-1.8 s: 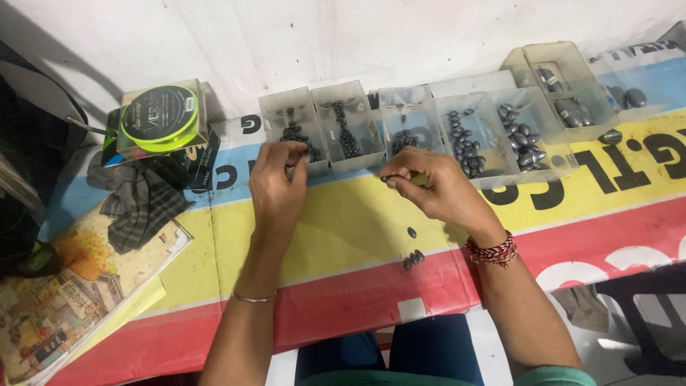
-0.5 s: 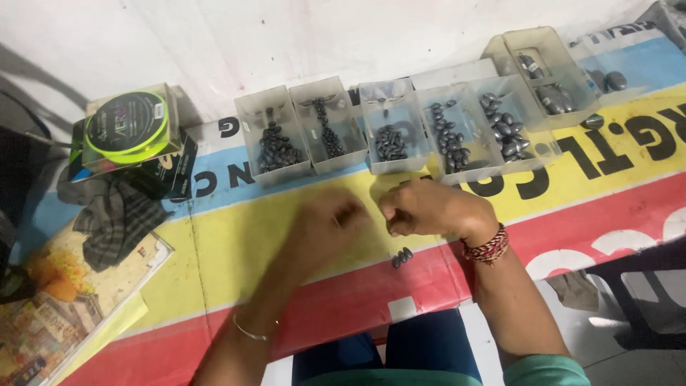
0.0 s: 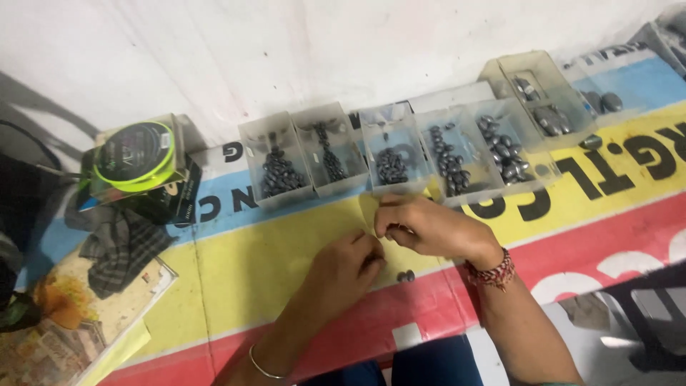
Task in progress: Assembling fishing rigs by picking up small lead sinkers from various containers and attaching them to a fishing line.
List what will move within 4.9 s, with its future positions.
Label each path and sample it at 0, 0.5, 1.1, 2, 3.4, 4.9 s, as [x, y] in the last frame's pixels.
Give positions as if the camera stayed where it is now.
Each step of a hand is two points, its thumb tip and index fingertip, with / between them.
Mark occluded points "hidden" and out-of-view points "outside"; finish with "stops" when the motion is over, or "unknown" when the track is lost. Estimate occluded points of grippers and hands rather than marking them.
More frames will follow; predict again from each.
small oval lead sinker: hidden [361, 224] [369, 207] [370, 212] [376, 205] [363, 220]
small oval lead sinker: [376, 254] [356, 224] hidden hidden hidden hidden
small oval lead sinker: [402, 277] [402, 277] [402, 277] [341, 210] hidden hidden
small oval lead sinker: [409, 276] [409, 276] [409, 276] [409, 276] hidden [358, 222]
left hand: [377, 261]/[377, 259] [353, 226]/[353, 220] [301, 188]/[296, 182] [340, 215]/[340, 206] [383, 256]/[385, 249] [356, 220]/[355, 217]
right hand: [389, 231]/[383, 238] [362, 230]/[356, 222] [371, 210]/[362, 201] [373, 212]/[363, 205] [379, 203]/[371, 199] [364, 224]/[359, 216]

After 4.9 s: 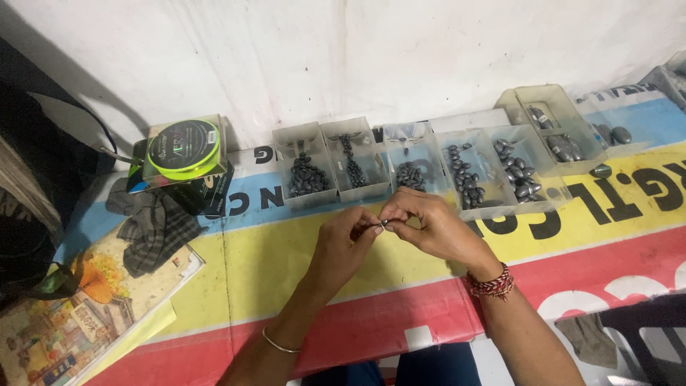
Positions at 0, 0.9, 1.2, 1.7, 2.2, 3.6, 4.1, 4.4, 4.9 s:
translucent plastic bin: [413, 159] [413, 159] [413, 159] [413, 159] [415, 164] [414, 243] [396, 239] [398, 238] [379, 240]
pile of small oval lead sinkers: [408, 176] [408, 176] [408, 176] [408, 176] [413, 178] [424, 262] [388, 266] [388, 272] [393, 270]
small oval lead sinker: [386, 223] [373, 234] [375, 226] [378, 223] hidden hidden hidden hidden hidden
left hand: [378, 225]/[377, 222] [314, 184]/[317, 173] [340, 205]/[339, 192] [366, 218]/[363, 210] [323, 191]/[323, 183] [409, 309]/[384, 208] [403, 317]/[381, 216] [408, 314]/[379, 216] [400, 280]/[391, 236]
right hand: [387, 227]/[383, 219] [374, 236]/[372, 234] [376, 228]/[376, 225] [376, 226]/[369, 215] [418, 209]/[420, 196] [437, 299]/[445, 289] [400, 309]/[395, 294] [408, 308]/[407, 308] [398, 310]/[391, 317]

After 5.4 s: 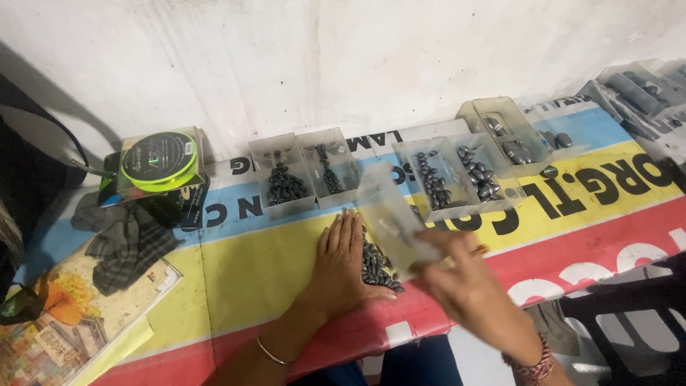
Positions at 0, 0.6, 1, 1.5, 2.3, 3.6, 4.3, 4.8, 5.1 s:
translucent plastic bin: [394, 220] [387, 170] stops
left hand: [398, 297]/[358, 216] [397, 298]/[363, 217] [398, 300]/[364, 218] [395, 295]/[362, 218] [395, 300]/[362, 219] [348, 237]/[346, 225] [351, 225]/[344, 221] [338, 219]/[346, 212] [343, 221]/[346, 215]
right hand: [413, 283]/[423, 277] [401, 195]/[410, 183] [420, 220]/[423, 212] [428, 220]/[421, 208] [420, 219]/[423, 214] [359, 224]/[353, 227] [359, 223]/[357, 222] [392, 185]/[388, 181] [383, 199]/[378, 195]

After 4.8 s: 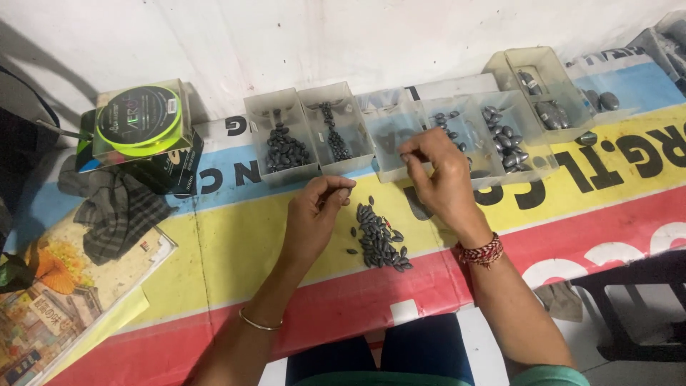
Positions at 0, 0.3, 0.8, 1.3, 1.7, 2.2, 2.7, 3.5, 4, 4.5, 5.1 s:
left hand: [343, 191]/[351, 183] [349, 194]/[352, 187] [351, 198]/[357, 188] [359, 200]/[354, 179] [361, 202]/[361, 184] [358, 208]/[361, 197] [354, 210]/[360, 208] [349, 204]/[356, 191] [358, 196]/[361, 177] [355, 193]/[354, 183] [356, 192]/[353, 184]
right hand: [405, 154]/[402, 149] [394, 171]/[388, 166] [369, 197]/[366, 195] [366, 197]/[358, 191] [419, 150]/[418, 143] [422, 145]/[423, 139] [395, 176]/[391, 171] [377, 212]/[372, 212] [370, 198]/[363, 192] [408, 152]/[407, 145] [364, 195]/[359, 196]

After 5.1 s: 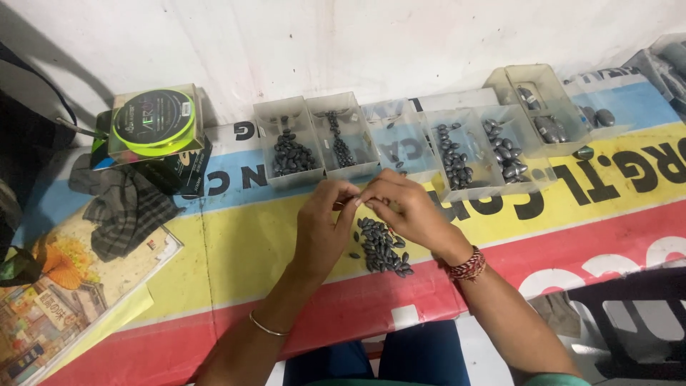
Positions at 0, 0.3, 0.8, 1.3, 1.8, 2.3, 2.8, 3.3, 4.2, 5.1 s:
left hand: [359, 197]/[356, 190] [363, 200]/[361, 190] [355, 195]/[356, 187] [349, 200]/[353, 187] [360, 206]/[360, 189] [352, 196]/[351, 188] [363, 204]/[361, 198] [366, 209]/[365, 205] [364, 215]/[367, 207] [362, 202]/[361, 182]
right hand: [366, 200]/[361, 201] [367, 202]/[363, 195] [391, 184]/[384, 180] [366, 225]/[363, 222] [366, 205]/[363, 198] [377, 196]/[373, 200] [367, 207]/[366, 201] [405, 163]/[408, 157] [385, 194]/[381, 187] [368, 209]/[363, 205]

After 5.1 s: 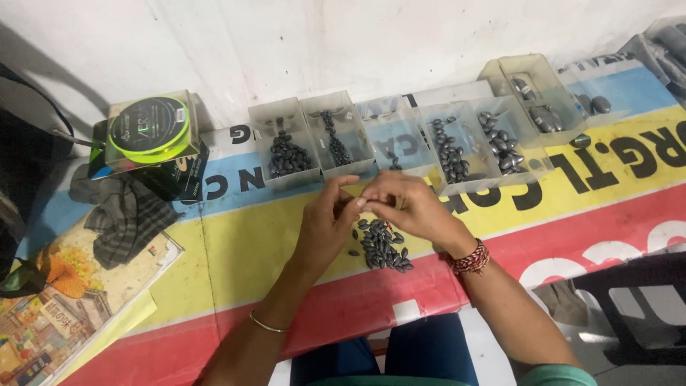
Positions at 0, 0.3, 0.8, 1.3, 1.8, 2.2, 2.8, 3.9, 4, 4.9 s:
left hand: [359, 200]/[357, 180] [360, 214]/[362, 203] [357, 224]/[360, 219] [355, 207]/[360, 202] [350, 194]/[350, 183] [353, 195]/[355, 184] [355, 193]/[361, 188] [353, 237]/[356, 230] [352, 237]/[355, 231] [349, 230]/[352, 223]
right hand: [365, 206]/[359, 202] [405, 152]/[405, 147] [383, 220]/[375, 223] [380, 202]/[369, 200] [405, 158]/[401, 149] [356, 225]/[349, 224] [409, 152]/[410, 147] [377, 224]/[374, 221] [376, 228]/[373, 225] [367, 226]/[363, 224]

